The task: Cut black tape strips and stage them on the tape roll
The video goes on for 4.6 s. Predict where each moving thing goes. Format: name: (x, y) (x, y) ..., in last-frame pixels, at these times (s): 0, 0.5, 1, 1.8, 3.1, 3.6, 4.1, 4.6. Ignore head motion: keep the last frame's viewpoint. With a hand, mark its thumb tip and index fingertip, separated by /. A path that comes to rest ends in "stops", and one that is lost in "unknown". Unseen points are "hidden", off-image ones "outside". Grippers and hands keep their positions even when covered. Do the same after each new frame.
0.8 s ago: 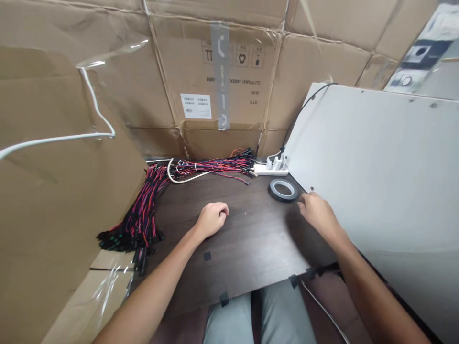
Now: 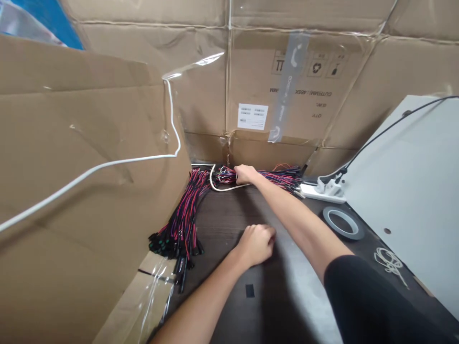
red, blue and black wire bundle: (257, 177) (287, 124) (324, 183) (279, 192) (267, 221) (272, 230) (268, 238) (269, 252)
white elastic band: hidden hidden hidden hidden (240, 206) (246, 210) (243, 208) (249, 177)
left hand: (268, 240)/(273, 244) (261, 231)/(268, 235) (220, 210)/(223, 207) (212, 203)/(208, 195) (262, 216)/(253, 209) (268, 217)/(258, 206) (257, 217)/(251, 213) (254, 213)/(247, 219)
right hand: (239, 180)/(237, 174) (273, 120)/(271, 108) (274, 191)/(271, 182) (249, 194)/(244, 187) (251, 206)/(238, 207) (252, 209)/(257, 216) (258, 214)/(261, 216) (234, 152)/(264, 167)

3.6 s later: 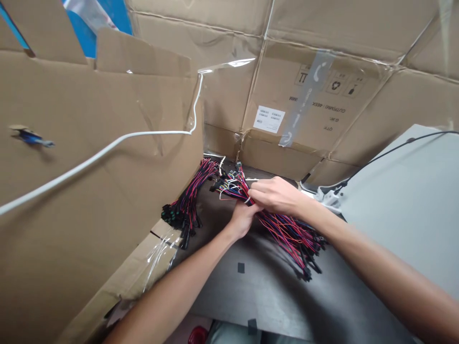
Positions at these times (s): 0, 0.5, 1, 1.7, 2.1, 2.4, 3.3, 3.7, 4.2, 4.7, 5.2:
red, blue and black wire bundle: (269, 218) (264, 223) (263, 234) (264, 245) (263, 251) (267, 254) (262, 245) (262, 244) (257, 241) (262, 248) (257, 251)
white elastic band: (247, 200) (244, 197) (256, 170) (241, 165) (218, 174) (221, 182) (269, 190) (262, 198) (261, 202) (266, 196) (270, 191)
left hand: (267, 206)/(260, 196) (259, 204)/(254, 200) (257, 198)/(249, 204) (260, 215)/(253, 214) (267, 226)/(257, 224) (278, 234)/(263, 233) (254, 203)/(255, 205) (253, 199)/(252, 201) (247, 188)/(253, 195) (243, 188)/(257, 201) (253, 192)/(257, 206)
right hand: (255, 196)/(258, 203) (260, 200)/(262, 203) (250, 143)/(273, 161) (216, 133)/(244, 142) (162, 150)/(207, 152) (180, 168)/(207, 161) (291, 162)/(296, 179) (269, 196)/(266, 198) (278, 210)/(282, 218) (265, 183)/(240, 166) unknown

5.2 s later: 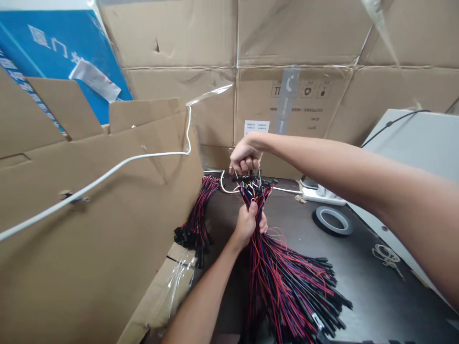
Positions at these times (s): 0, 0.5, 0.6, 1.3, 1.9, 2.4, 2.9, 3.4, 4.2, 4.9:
red, blue and black wire bundle: (269, 256) (265, 249) (266, 248) (257, 239) (263, 241) (261, 240) (261, 239) (261, 211) (262, 196) (264, 197)
left hand: (254, 201)/(262, 213) (247, 202)/(254, 207) (251, 203)/(253, 201) (241, 197)/(235, 204) (245, 198)/(241, 208) (246, 201)/(244, 204) (244, 194)/(240, 200) (240, 187)/(235, 188) (245, 193)/(244, 191) (300, 236)/(299, 236)

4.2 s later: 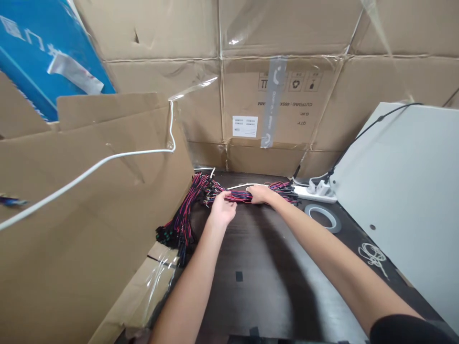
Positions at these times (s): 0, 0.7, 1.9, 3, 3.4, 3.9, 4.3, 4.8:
black tape roll: (322, 218) (322, 218) (326, 217) (310, 245) (307, 247) (304, 249) (293, 234) (293, 234)
left hand: (231, 192)/(230, 190) (280, 237)/(280, 237) (280, 239)/(276, 239) (297, 260)/(304, 247) (306, 269)/(308, 253) (307, 269)/(308, 262) (294, 248)/(294, 248) (295, 246)/(294, 246)
right hand: (253, 202)/(248, 196) (274, 241)/(287, 265) (337, 233)/(330, 224) (324, 245)/(320, 231) (319, 248)/(316, 242) (323, 247)/(318, 251) (326, 305)/(325, 301) (258, 331)/outside

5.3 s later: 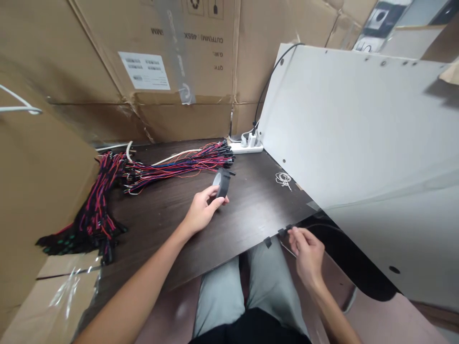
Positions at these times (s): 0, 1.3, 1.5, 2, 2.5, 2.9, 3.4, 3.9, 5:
black tape roll: (222, 184) (224, 184) (224, 186) (225, 185) (224, 186) (229, 189) (227, 195) (222, 200) (221, 203)
black tape strip: (268, 242) (268, 239) (277, 240) (276, 233) (274, 234) hidden hidden hidden hidden
left hand: (225, 197)/(226, 196) (228, 198)/(228, 195) (228, 198)/(229, 196) (229, 199)/(230, 196) (228, 200)/(230, 196) (232, 204)/(234, 202) (229, 202)/(232, 202) (228, 206)/(235, 205) (231, 209)/(232, 203)
right hand: (291, 228)/(287, 233) (271, 241)/(268, 248) (277, 239)/(276, 246) (276, 232)/(276, 242) (274, 230)/(276, 250) (259, 205)/(257, 199) (238, 193)/(235, 199) (242, 206)/(236, 208) (239, 209)/(238, 218)

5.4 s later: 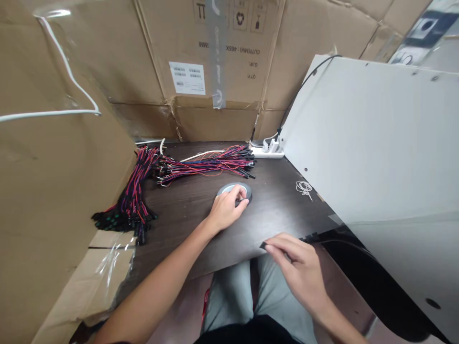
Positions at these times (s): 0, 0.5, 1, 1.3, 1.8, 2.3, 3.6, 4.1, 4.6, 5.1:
black tape roll: (235, 196) (239, 196) (240, 195) (238, 195) (239, 195) (239, 195) (239, 195) (252, 198) (258, 202) (256, 206)
black tape strip: (263, 246) (285, 247) (283, 255) (277, 257) (271, 253) (274, 252) (279, 250) (286, 248) hidden hidden
left hand: (245, 200)/(243, 199) (250, 206)/(248, 206) (250, 206)/(248, 205) (249, 205)/(246, 204) (249, 204)/(246, 204) (249, 205)/(246, 205) (249, 206)/(246, 206) (256, 212)/(251, 201) (262, 220)/(258, 204) (263, 221)/(270, 215)
right hand: (267, 252)/(259, 257) (289, 246)/(300, 245) (287, 256)/(294, 259) (279, 259)/(282, 256) (274, 251)/(279, 250) (275, 252)/(278, 252) (280, 250)/(287, 251) (280, 253)/(287, 272) (269, 211)/(264, 208) (279, 229)/(274, 229)

